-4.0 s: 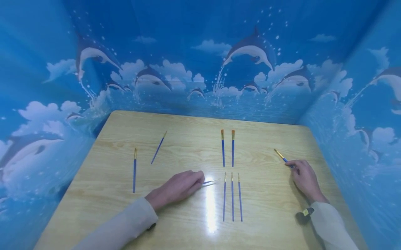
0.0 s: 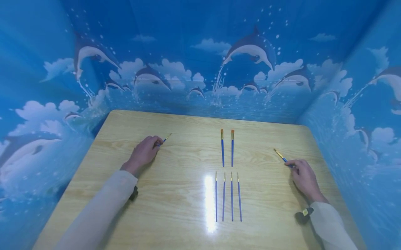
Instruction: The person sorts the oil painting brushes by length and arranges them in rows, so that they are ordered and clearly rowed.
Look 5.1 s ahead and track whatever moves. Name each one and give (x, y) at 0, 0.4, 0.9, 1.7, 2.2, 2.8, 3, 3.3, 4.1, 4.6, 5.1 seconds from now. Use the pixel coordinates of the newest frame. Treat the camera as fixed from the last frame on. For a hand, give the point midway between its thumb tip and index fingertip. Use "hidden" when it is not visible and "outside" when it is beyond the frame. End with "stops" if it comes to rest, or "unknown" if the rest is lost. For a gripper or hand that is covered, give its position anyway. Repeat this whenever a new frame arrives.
thin blue paintbrush: (158, 146) (160, 147) (160, 148) (183, 163) (199, 190) (208, 196) stops
left hand: (159, 145) (161, 145) (163, 145) (187, 162) (203, 187) (212, 195) (213, 195) (213, 195) (200, 181) (164, 158) (142, 155)

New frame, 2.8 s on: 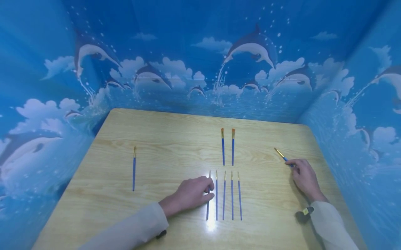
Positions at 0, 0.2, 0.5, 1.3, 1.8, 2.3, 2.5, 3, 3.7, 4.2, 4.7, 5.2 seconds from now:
wide blue paintbrush: (134, 168) (134, 168) (134, 168) (134, 168) (134, 168) (134, 168) (134, 168) (135, 168) (132, 164) (130, 163) (132, 162) (143, 157)
left hand: (213, 194) (214, 193) (213, 193) (200, 180) (165, 157) (142, 154) (139, 156) (139, 158) (138, 157) (136, 161) (137, 160) (149, 153)
right hand: (290, 166) (290, 166) (290, 167) (290, 167) (290, 167) (290, 167) (290, 166) (290, 167) (290, 166) (289, 165) (290, 163) (286, 159)

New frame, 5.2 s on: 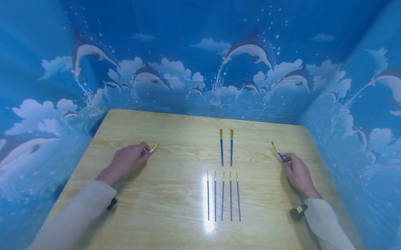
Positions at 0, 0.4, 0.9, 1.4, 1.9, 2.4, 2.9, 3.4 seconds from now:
wide blue paintbrush: (142, 158) (156, 155) (168, 152) (182, 149) (195, 148) (205, 147) (212, 147) hidden
wide blue paintbrush: (283, 159) (277, 157) (268, 154) (258, 151) (251, 149) (243, 148) (240, 148) hidden
left hand: (147, 154) (161, 152) (174, 148) (185, 146) (198, 145) (208, 146) (215, 145) unknown
right hand: (285, 160) (277, 156) (266, 152) (257, 149) (248, 147) (242, 146) (237, 147) unknown

